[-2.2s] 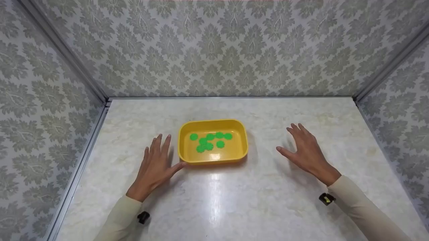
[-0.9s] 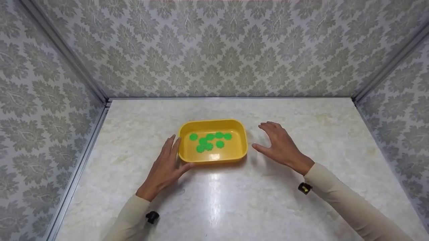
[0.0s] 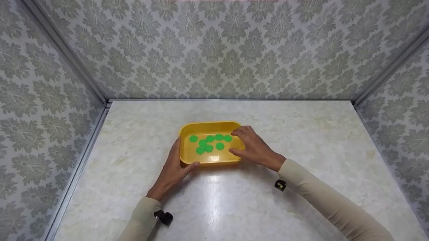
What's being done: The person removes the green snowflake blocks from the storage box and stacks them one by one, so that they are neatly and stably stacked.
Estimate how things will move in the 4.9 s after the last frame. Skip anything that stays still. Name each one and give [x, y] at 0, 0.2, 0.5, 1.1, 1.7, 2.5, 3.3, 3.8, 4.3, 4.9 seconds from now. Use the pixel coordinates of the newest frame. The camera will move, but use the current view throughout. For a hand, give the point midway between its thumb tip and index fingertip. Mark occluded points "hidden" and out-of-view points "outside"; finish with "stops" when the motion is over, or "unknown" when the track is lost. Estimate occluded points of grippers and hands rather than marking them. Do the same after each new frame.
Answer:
green snowflake block: [220, 147] [220, 147] [220, 147] [220, 147] [220, 147] [220, 146] [228, 142] [249, 145] [262, 149] [268, 154]
right hand: [226, 141] [221, 142] [218, 145] [218, 147] [218, 149] [220, 148] [223, 143] [243, 145] [256, 150] [263, 154]

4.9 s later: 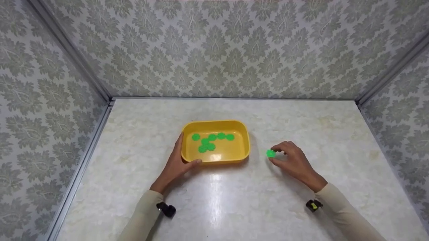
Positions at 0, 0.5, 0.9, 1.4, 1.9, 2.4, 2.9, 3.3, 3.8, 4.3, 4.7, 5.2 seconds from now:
green snowflake block: [271, 154] [279, 156] [287, 156] [291, 157] stops
right hand: [265, 154] [275, 155] [281, 155] [285, 156] [283, 152] [269, 143] [254, 139] [244, 139] [232, 140] [220, 141] [215, 142] [210, 146]

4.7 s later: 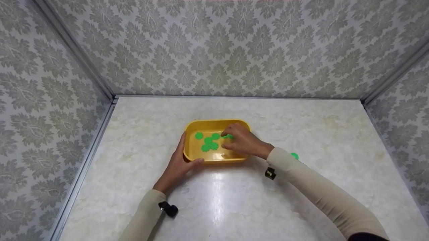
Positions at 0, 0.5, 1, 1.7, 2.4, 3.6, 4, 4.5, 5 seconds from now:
green snowflake block: [214, 146] [214, 146] [214, 146] [214, 146] [223, 144] [248, 140] [256, 140] [267, 144] [277, 145]
right hand: [218, 141] [213, 145] [216, 148] [210, 147] [220, 144] [243, 140] [252, 140] [262, 144] [272, 145]

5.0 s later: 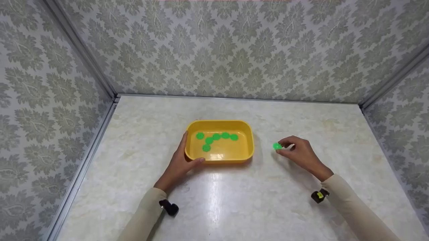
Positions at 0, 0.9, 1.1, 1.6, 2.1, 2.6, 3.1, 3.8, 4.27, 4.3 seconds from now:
green snowflake block: [278, 147] [296, 155] [296, 156] stops
right hand: [272, 146] [291, 154] [291, 155] [291, 156] [290, 156] [289, 156] [289, 156] [268, 138] [251, 136] [251, 135]

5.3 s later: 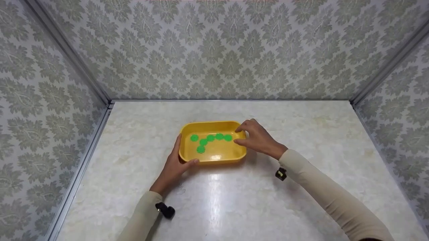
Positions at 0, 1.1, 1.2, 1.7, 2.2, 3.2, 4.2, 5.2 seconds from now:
green snowflake block: [228, 138] [228, 138] [228, 138] [222, 143] [221, 144] [219, 145] [235, 140] [258, 143]
right hand: [231, 136] [217, 142] [216, 141] [211, 145] [216, 143] [215, 144] [231, 141] [253, 143]

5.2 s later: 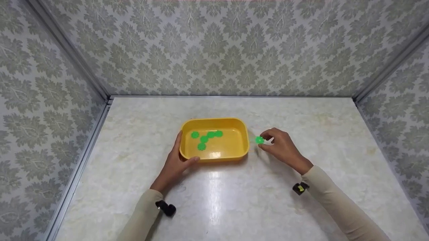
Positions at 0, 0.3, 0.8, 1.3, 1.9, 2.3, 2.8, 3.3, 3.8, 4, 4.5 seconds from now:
green snowflake block: [259, 141] [265, 142] [275, 145] [285, 147] [290, 152] [290, 152] [289, 153] [290, 153] [288, 155] hidden hidden
right hand: [255, 140] [260, 142] [270, 144] [280, 147] [285, 151] [284, 152] [285, 152] [284, 151] [276, 143] [268, 141] [253, 138]

